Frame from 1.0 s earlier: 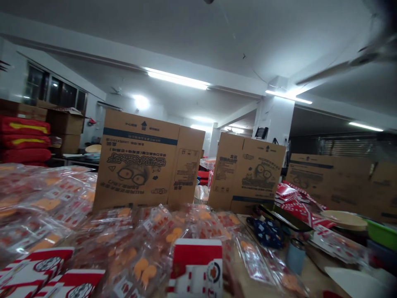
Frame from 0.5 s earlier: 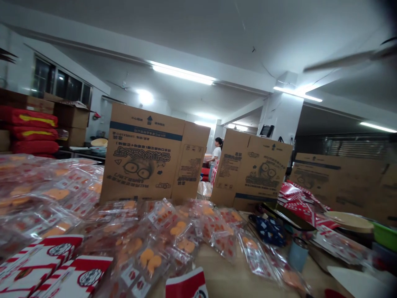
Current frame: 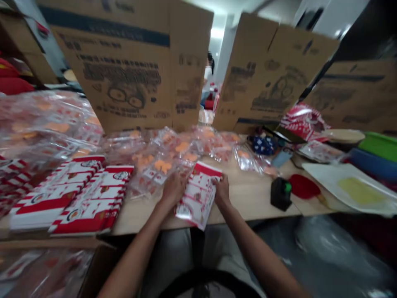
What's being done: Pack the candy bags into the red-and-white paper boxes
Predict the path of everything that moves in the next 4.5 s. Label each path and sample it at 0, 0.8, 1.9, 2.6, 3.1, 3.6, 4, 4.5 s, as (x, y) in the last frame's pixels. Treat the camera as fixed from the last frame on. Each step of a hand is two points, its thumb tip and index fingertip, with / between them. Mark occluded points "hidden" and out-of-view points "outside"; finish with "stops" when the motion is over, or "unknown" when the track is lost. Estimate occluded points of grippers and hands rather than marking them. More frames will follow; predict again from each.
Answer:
red-and-white paper box: (198, 195) (190, 193) (190, 195) (190, 195) (202, 189) (203, 189) (207, 193) (211, 197)
clear candy bag with orange candy: hidden (220, 150) (219, 197) (238, 181) (243, 184) (247, 167) (242, 193) (235, 195)
right hand: (210, 183)/(212, 176) (225, 162)/(222, 159) (227, 218)/(220, 189) (236, 191)/(231, 173) (262, 205)/(236, 177) (250, 191)/(241, 161) (248, 218)/(227, 189) (247, 212)/(225, 196)

